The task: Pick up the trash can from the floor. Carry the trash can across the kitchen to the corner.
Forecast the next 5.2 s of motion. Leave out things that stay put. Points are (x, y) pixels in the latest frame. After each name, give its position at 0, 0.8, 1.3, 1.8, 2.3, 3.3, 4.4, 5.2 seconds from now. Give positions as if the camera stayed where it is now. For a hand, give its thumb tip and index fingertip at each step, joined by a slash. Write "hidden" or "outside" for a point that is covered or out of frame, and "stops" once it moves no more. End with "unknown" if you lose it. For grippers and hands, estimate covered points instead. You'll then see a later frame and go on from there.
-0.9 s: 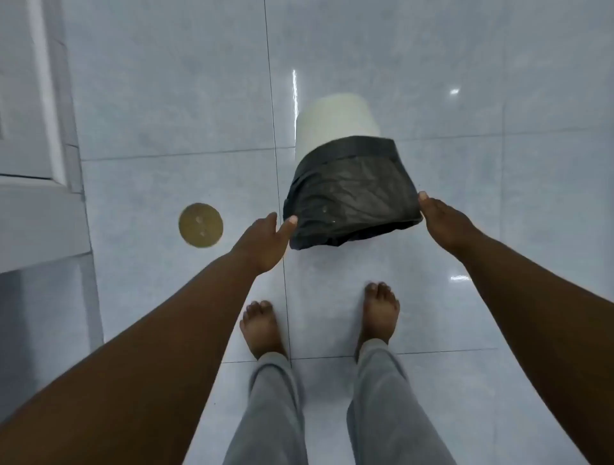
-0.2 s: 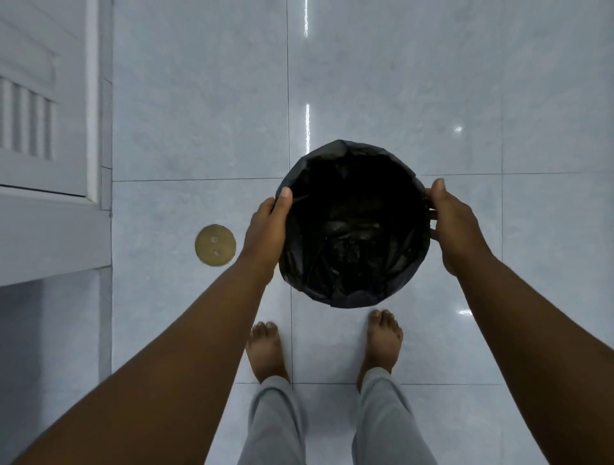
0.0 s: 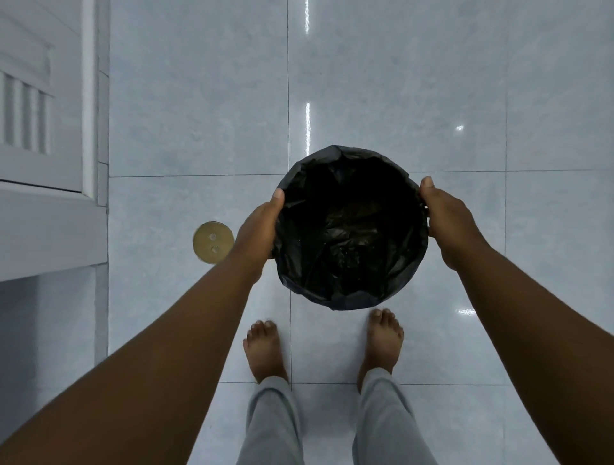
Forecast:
left hand: (278, 188)/(297, 199) (266, 210)/(288, 213) unknown
right hand: (427, 176)/(405, 192) (436, 198)/(403, 200) unknown

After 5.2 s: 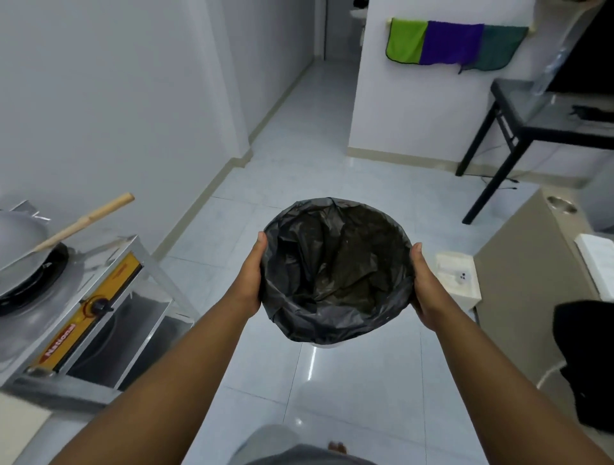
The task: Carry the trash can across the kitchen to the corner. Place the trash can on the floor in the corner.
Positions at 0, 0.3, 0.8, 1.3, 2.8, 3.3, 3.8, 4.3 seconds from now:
white trash can with black liner: (337, 271) (316, 194) (270, 124) (215, 118) (207, 236) (211, 244) (204, 242) (175, 235)
left hand: (268, 230)/(297, 236) (260, 162)/(283, 171) (225, 98)/(242, 112) (175, 106)/(185, 119) (186, 242)/(190, 243) (188, 257)/(196, 269) (197, 258)/(209, 258) (168, 249)/(179, 251)
right hand: (414, 239)/(385, 246) (369, 161)/(350, 170) (303, 94)/(291, 105) (230, 82)/(223, 101) (208, 213)/(210, 224) (217, 217)/(221, 227) (220, 221)/(221, 235) (193, 216)/(195, 229)

